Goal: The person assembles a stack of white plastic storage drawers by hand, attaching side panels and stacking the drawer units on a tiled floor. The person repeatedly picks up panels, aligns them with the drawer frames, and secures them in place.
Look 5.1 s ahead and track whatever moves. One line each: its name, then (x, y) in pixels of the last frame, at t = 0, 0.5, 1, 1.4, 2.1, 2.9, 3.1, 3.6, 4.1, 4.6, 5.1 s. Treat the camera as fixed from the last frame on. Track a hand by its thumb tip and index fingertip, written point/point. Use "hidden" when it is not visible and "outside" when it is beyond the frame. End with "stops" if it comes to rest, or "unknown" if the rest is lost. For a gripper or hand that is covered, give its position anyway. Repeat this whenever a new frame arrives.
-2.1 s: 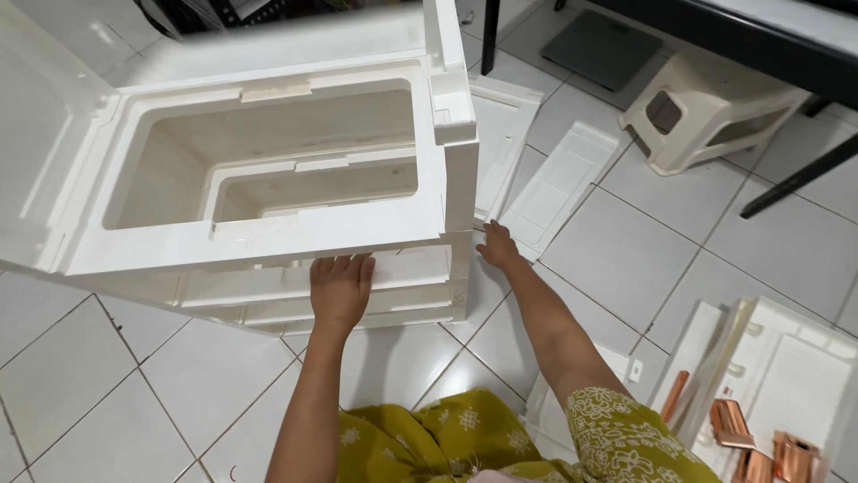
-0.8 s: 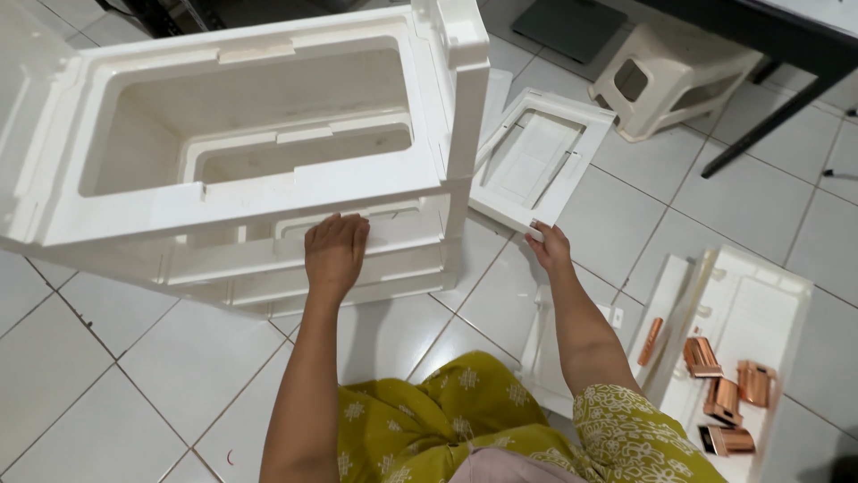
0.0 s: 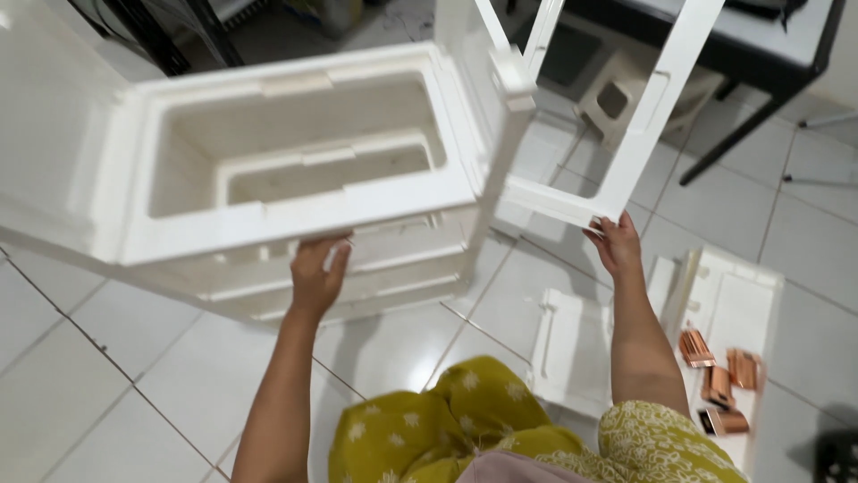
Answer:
white rectangular open plastic frame: (599, 87) (554, 131) (631, 154) (692, 196) (562, 292) (550, 304) stops
left hand: (347, 247)/(345, 238) (334, 280)/(337, 269) (270, 370)/(277, 359) (298, 435)/(309, 415) (403, 369)/(411, 361) (286, 360)/(298, 350) (248, 379)/(260, 369) outside/(6, 411) outside outside outside
right hand: (603, 218)/(606, 205) (584, 222)/(584, 209) (652, 297)/(661, 272) (707, 352)/(719, 318) (605, 385)/(606, 372) (574, 321)/(598, 322) (594, 259)/(615, 255) (660, 87)/(676, 81) outside outside (143, 23)/(172, 43)

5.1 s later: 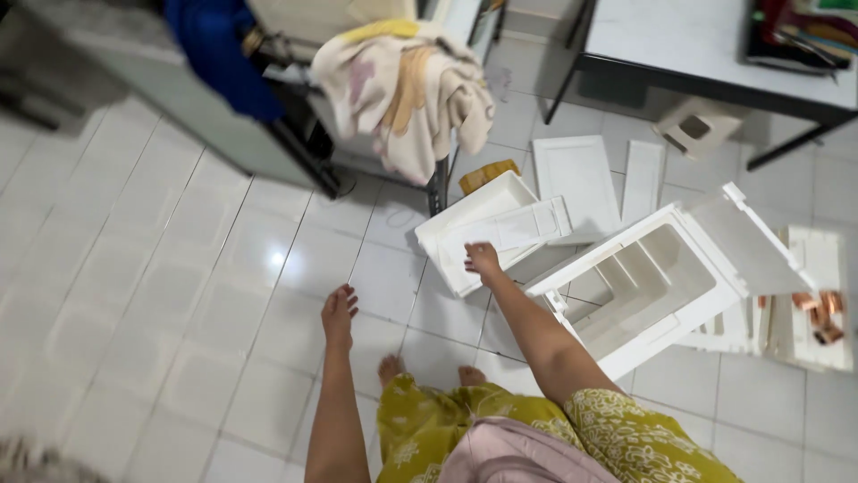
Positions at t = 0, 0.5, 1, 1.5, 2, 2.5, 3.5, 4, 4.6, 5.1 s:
long white ribbed plastic panel: (507, 231) (507, 231) (507, 231) (507, 233) (532, 199) (609, 148) (669, 159) (666, 189) (642, 210) (634, 218)
left hand: (342, 291)/(349, 286) (388, 234)/(396, 236) (424, 227)/(431, 229) (421, 237)/(425, 235) (450, 233)/(453, 225) (495, 216)/(499, 204) (582, 215)/(588, 200) (593, 236)/(599, 225) (588, 249)/(587, 241) (580, 255)/(577, 249)
right hand: (463, 241)/(470, 242) (498, 263)/(497, 265) (490, 256)/(495, 253) (505, 251)/(506, 245) (527, 237)/(532, 237) (644, 288)/(660, 286) (782, 229)/(805, 220) (732, 175)/(740, 135) (703, 173)/(697, 171) (700, 177)/(690, 173)

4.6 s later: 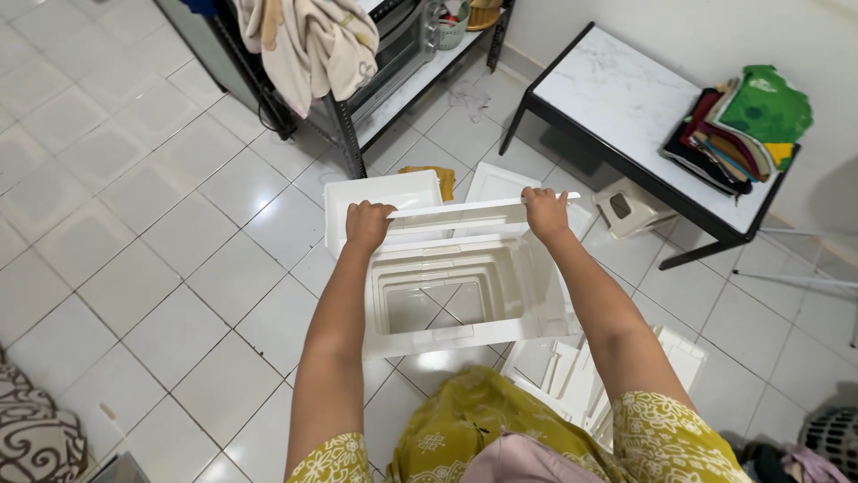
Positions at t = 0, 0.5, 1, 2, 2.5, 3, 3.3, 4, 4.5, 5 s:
long white ribbed plastic panel: (466, 215) (462, 223) (460, 227) (457, 230) (452, 227) (455, 224) (453, 223) (453, 226) stops
left hand: (390, 220)/(395, 214) (388, 226)/(389, 220) (385, 225)/(388, 224) (365, 235)/(370, 220) (361, 226)/(356, 219) (365, 225)/(364, 217) (361, 224)/(361, 215) stops
right hand: (528, 202)/(526, 199) (528, 206)/(522, 200) (528, 212)/(522, 205) (522, 212)/(522, 209) (541, 211)/(540, 210) (544, 207)/(539, 207) (544, 206)/(540, 207) (539, 211)/(534, 211) (539, 212)/(532, 210) (533, 215)/(528, 215)

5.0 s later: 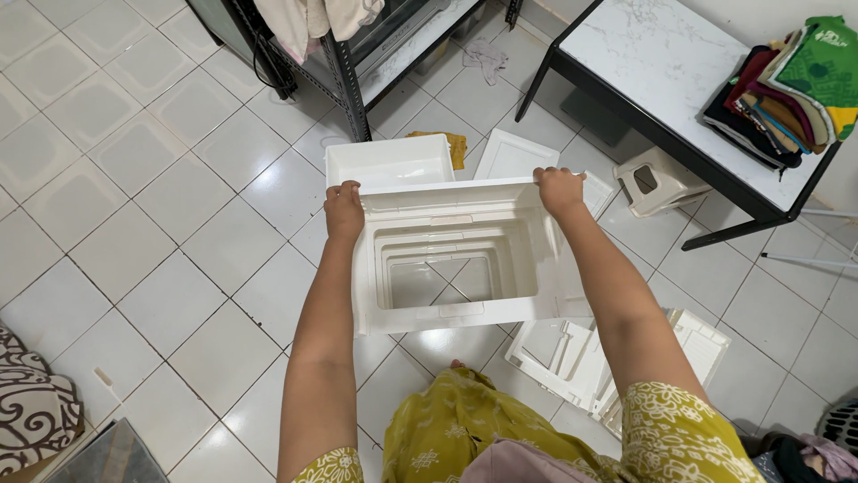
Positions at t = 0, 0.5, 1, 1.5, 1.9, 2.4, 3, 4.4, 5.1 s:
white rectangular open plastic frame: (555, 356) (555, 356) (555, 356) (555, 356) (555, 356) (555, 356) (555, 356) (560, 345) (618, 349)
long white ribbed plastic panel: (453, 197) (454, 202) (454, 200) (467, 205) (470, 200) (444, 211) stops
left hand: (356, 190)/(360, 188) (365, 191)/(363, 191) (370, 196)/(370, 194) (413, 202)/(409, 188) (433, 205)/(422, 182) (473, 213)/(466, 187) (573, 355)/(580, 343) (519, 338)/(517, 334) (537, 338)/(519, 319)
right hand: (546, 184)/(541, 184) (545, 186)/(538, 186) (538, 188)/(535, 184) (532, 201)/(528, 174) (531, 208)/(536, 168) (598, 224)/(636, 207) (646, 392)/(675, 395) (559, 372)/(572, 381) (611, 395)/(608, 389)

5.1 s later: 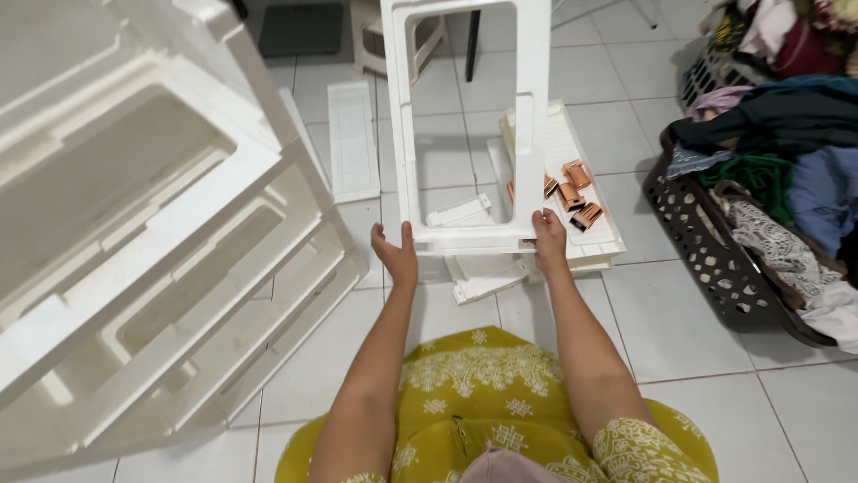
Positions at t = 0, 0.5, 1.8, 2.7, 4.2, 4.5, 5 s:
white rectangular open plastic frame: (469, 118) (554, 21) (165, 8) (82, 159) (121, 152) (90, 136) (109, 153)
left hand: (408, 226)/(375, 226) (504, 147)/(482, 146) outside outside (18, 139)/outside (168, 188)/(129, 134) (189, 216)/(150, 164)
right hand: (537, 212)/(531, 211) (563, 152)/(547, 146) outside (261, 27)/(307, 12) (348, 9)/(363, 48) (361, 26)/(363, 54) (360, 52)/(370, 71)

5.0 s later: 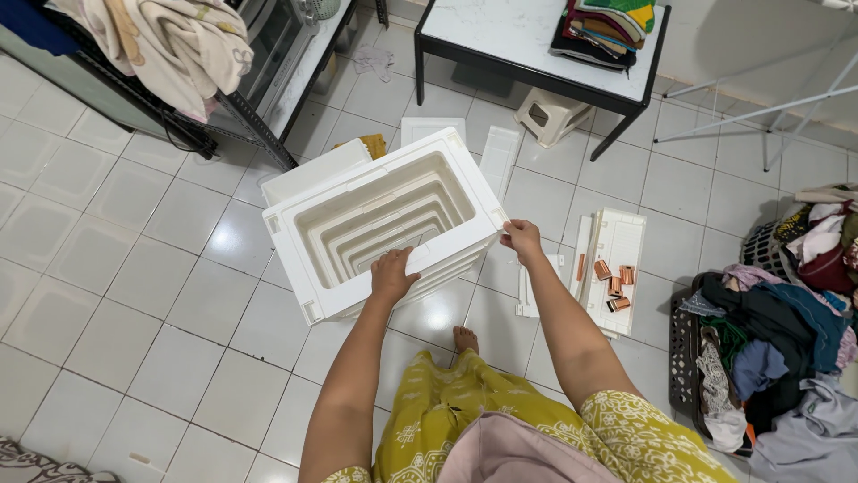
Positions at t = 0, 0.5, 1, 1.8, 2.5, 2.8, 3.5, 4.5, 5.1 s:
white rectangular open plastic frame: (386, 224) (383, 213) (396, 213) (393, 212) (392, 207) stops
left hand: (419, 278)/(410, 249) (297, 289)/(282, 271) (339, 304)/(311, 297) (328, 303)/(303, 295) (329, 301)/(306, 291) (327, 302)/(305, 292) (327, 302)/(307, 294) stops
right hand: (506, 222)/(506, 224) (421, 213)/(424, 201) (316, 280)/(334, 270) (306, 278)/(335, 277) (305, 277)/(337, 276) (309, 287)/(341, 274) (314, 283)/(340, 272) (318, 282)/(337, 271) (321, 280)/(334, 269)

